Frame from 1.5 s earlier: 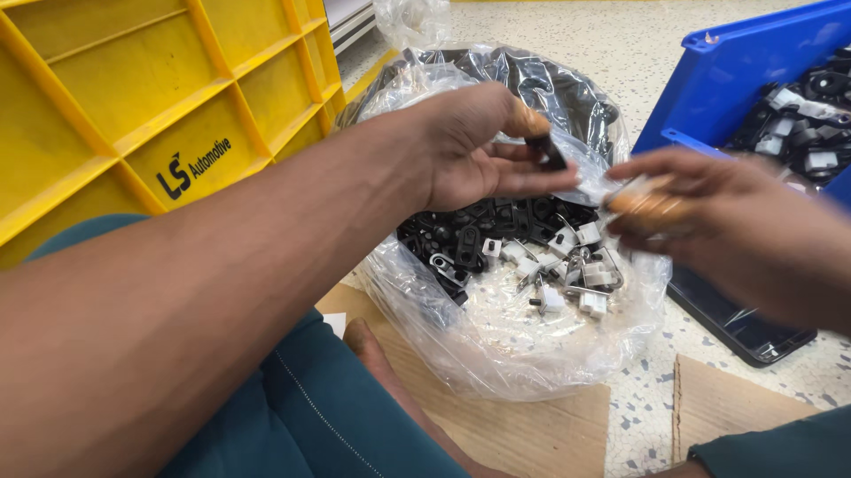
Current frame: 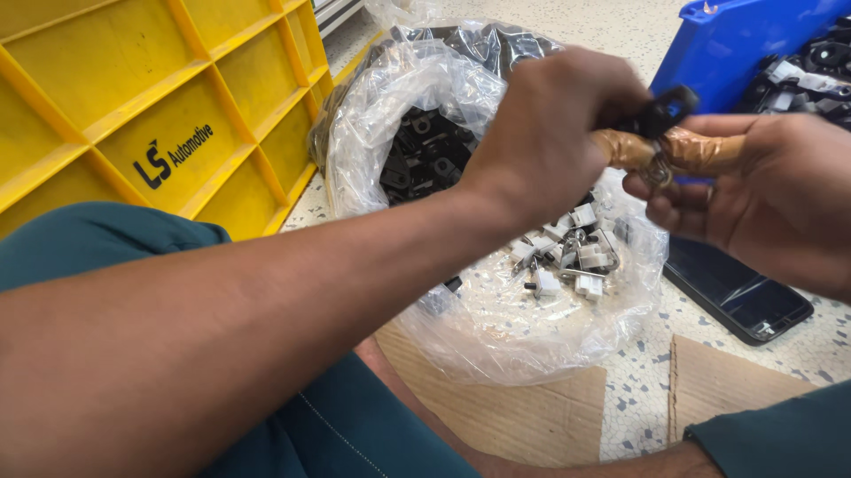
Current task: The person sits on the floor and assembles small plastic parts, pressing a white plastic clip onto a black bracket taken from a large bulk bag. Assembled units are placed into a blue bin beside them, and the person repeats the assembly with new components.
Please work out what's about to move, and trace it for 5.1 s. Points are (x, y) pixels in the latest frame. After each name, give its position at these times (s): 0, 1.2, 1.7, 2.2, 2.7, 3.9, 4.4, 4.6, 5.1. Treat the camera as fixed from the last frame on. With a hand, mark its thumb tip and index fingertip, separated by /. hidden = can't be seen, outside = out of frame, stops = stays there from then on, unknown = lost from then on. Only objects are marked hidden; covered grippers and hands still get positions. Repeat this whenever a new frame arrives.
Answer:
black plastic bracket: (660, 114) (629, 135) (644, 192) (667, 162) (668, 183) (588, 143) (663, 172) (668, 178) (671, 190)
white plastic clip with metal tab: (656, 162) (640, 96) (657, 163) (673, 130) (678, 156) (605, 133) (638, 141) (638, 136) (645, 143)
left hand: (627, 131)/(644, 107) (603, 114)/(622, 92) (631, 148)/(642, 163) (656, 119)/(682, 134) (662, 129)/(687, 130) (606, 166)/(596, 151) (632, 148)/(648, 169) (654, 156)/(654, 177) (644, 167)/(642, 173)
right hand: (691, 141)/(647, 135) (691, 128)/(661, 132) (687, 128)/(658, 126) (696, 106)/(656, 117) (700, 96)/(636, 131) (666, 136)/(629, 156) (670, 137)/(653, 145) (673, 121)/(650, 141) (671, 142)/(642, 133)

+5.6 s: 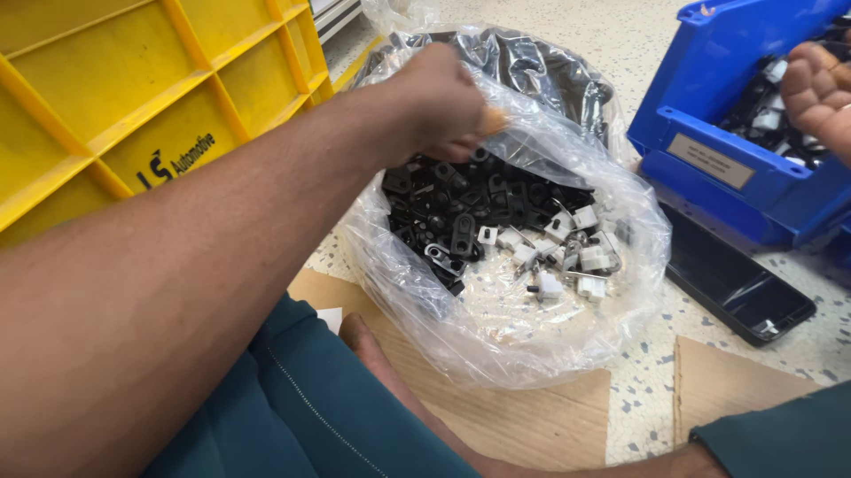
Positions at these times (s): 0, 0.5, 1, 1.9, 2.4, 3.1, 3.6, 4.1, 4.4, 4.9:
black plastic bracket: (444, 260) (484, 204) (537, 131) (614, 150) (643, 116) (639, 177) (627, 152) (650, 165) (665, 154) (684, 175)
white plastic clip with metal tab: (548, 285) (555, 264) (563, 243) (654, 161) (670, 130) (656, 135) (631, 116) (651, 136) (680, 124) (700, 145)
left hand: (506, 121)/(493, 123) (444, 288)/(458, 276) (523, 110)/(531, 130) (617, 150)/(627, 150) (602, 148)/(621, 123) (613, 160)/(619, 160) (602, 129)/(613, 123) (636, 124)/(655, 149) (637, 107)/(653, 131) (667, 126)/(677, 149)
right hand: (768, 48)/(728, 44) (538, 328)/(513, 293) (562, 272)/(545, 241) (653, 188)/(652, 156) (700, 160)/(657, 134) (681, 160)/(659, 133) (673, 143)/(646, 144) (692, 95)/(651, 130) (704, 110)/(660, 101) (700, 103)/(659, 100)

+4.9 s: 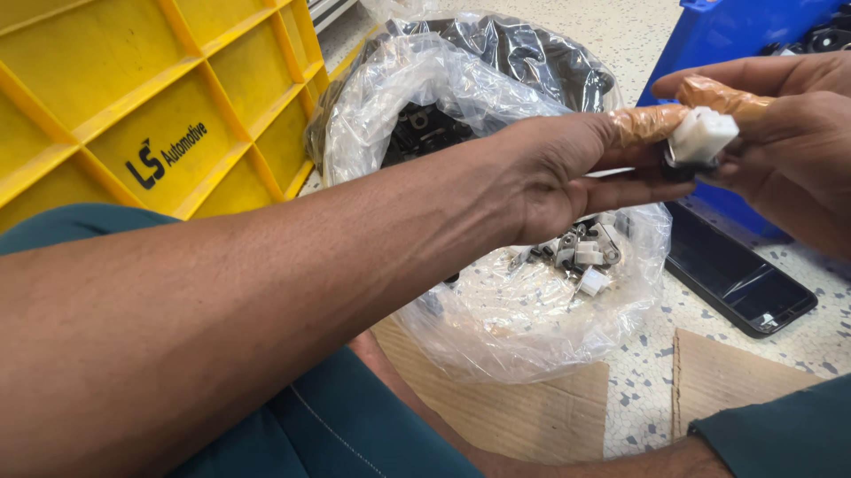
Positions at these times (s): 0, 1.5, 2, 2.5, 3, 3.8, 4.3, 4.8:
black plastic bracket: (685, 166) (674, 155) (682, 162) (695, 102) hidden hidden hidden hidden
white plastic clip with metal tab: (702, 135) (639, 121) (662, 116) (700, 61) hidden hidden hidden hidden
black plastic bracket: (446, 268) (446, 268) (446, 268) (446, 268) (486, 214) (548, 131) (548, 153) (576, 156)
white plastic clip with metal tab: (593, 280) (593, 280) (593, 280) (593, 280) (594, 276) (591, 280) (599, 183) (606, 144)
left hand: (669, 116)/(678, 139) (642, 137)/(655, 152) (665, 149)/(665, 158) (605, 136)/(583, 150) (441, 281)/(452, 265) (551, 117)/(536, 122) (558, 139)/(557, 149) (578, 127)/(586, 146)
right hand: (703, 92)/(660, 90) (695, 112)/(665, 120) (690, 101)/(655, 107) (713, 69)/(668, 74) (574, 296)/(572, 269) (574, 300)/(579, 273) (605, 204)/(579, 174) (617, 172)/(615, 129)

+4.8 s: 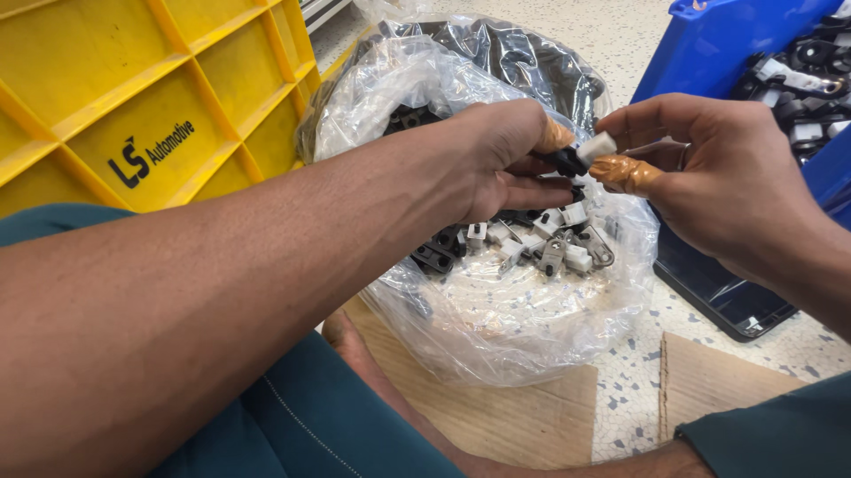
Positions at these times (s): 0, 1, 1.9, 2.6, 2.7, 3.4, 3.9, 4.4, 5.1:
black plastic bracket: (565, 161) (645, 101) (625, 127) (654, 133) (650, 142) (651, 186) (621, 144) (657, 157) (643, 172)
white plastic clip with metal tab: (596, 149) (651, 128) (634, 103) (669, 102) (664, 111) (669, 159) (579, 114) (632, 120) (628, 118)
left hand: (569, 132)/(576, 151) (602, 89)/(602, 72) (609, 89)/(621, 117) (615, 86)/(637, 107) (635, 90)/(657, 112) (643, 133)/(646, 153) (612, 136)/(602, 133) (637, 135)/(643, 153) (620, 130)/(616, 139)
right hand: (607, 176)/(605, 134) (687, 115)/(655, 101) (679, 94)/(650, 97) (693, 83)/(662, 78) (699, 55)/(639, 77) (671, 113)/(626, 111) (668, 98)/(626, 132) (661, 102)/(635, 118) (666, 123)/(629, 110)

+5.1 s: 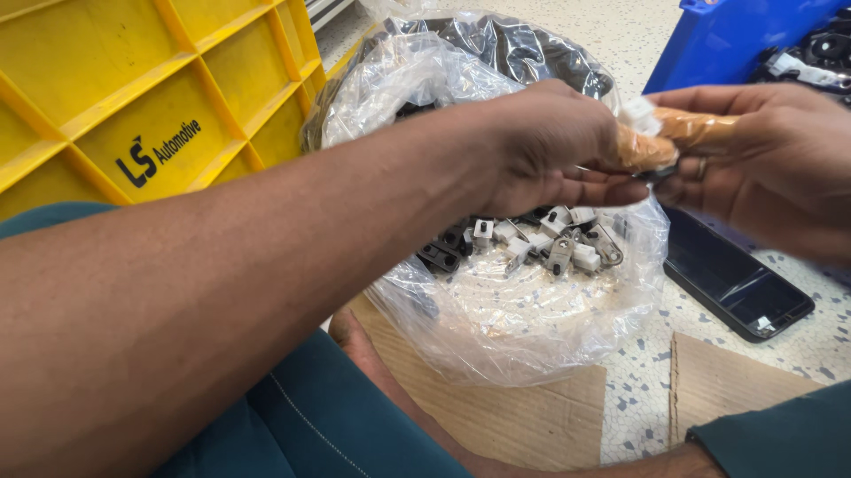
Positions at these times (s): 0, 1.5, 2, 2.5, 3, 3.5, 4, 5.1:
black plastic bracket: (439, 256) (568, 178) (516, 110) (465, 43) outside (552, 102) (602, 177) (612, 182)
white plastic clip with metal tab: hidden (595, 185) (588, 246) (571, 223) (551, 198) (530, 170) (618, 222) (632, 205)
left hand: (630, 128)/(624, 137) (575, 146)/(562, 161) (605, 225)/(576, 218) (493, 241)/(487, 234) (407, 37)/(420, 53) (506, 146)/(510, 160) (594, 212)/(600, 210) (618, 173)/(625, 174)
right hand: (676, 120)/(638, 107) (631, 172)/(593, 181) (611, 191)/(566, 206) outside outside outside outside (664, 201)/(633, 190)

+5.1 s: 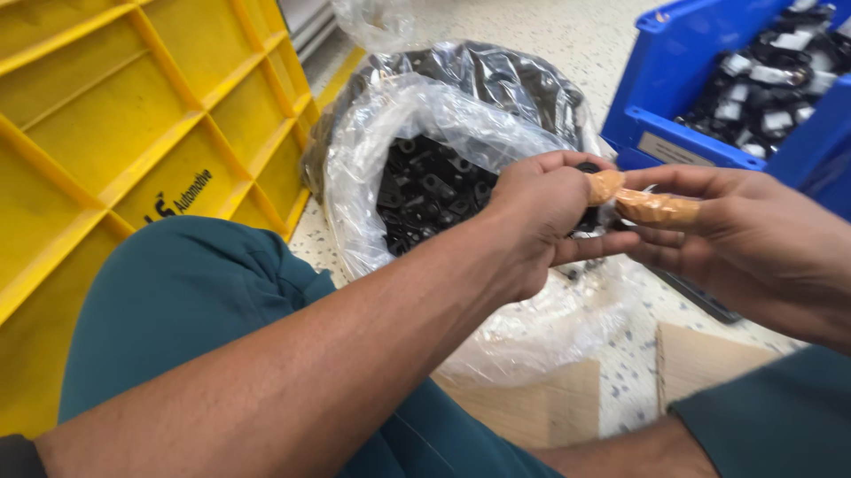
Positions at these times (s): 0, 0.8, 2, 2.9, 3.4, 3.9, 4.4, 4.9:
black plastic bracket: (589, 193) (577, 195) (614, 158) (628, 179) (623, 193) (645, 201) (645, 207) (666, 220)
white plastic clip with metal tab: (613, 206) (644, 128) (648, 159) (655, 141) (636, 169) (649, 174) (654, 180) (677, 191)
left hand: (597, 179)/(604, 178) (572, 180)/(572, 189) (594, 175)/(605, 158) (601, 173)/(608, 153) (605, 176)/(616, 170) (624, 159)/(647, 178) (631, 162)/(653, 176) (645, 173)/(665, 183)
right hand: (642, 199)/(613, 190) (678, 136)/(646, 128) (668, 186)/(653, 153) (672, 159)/(658, 141) (681, 158)/(647, 157) (688, 141)/(649, 163) (673, 150)/(619, 163) (686, 142)/(631, 167)

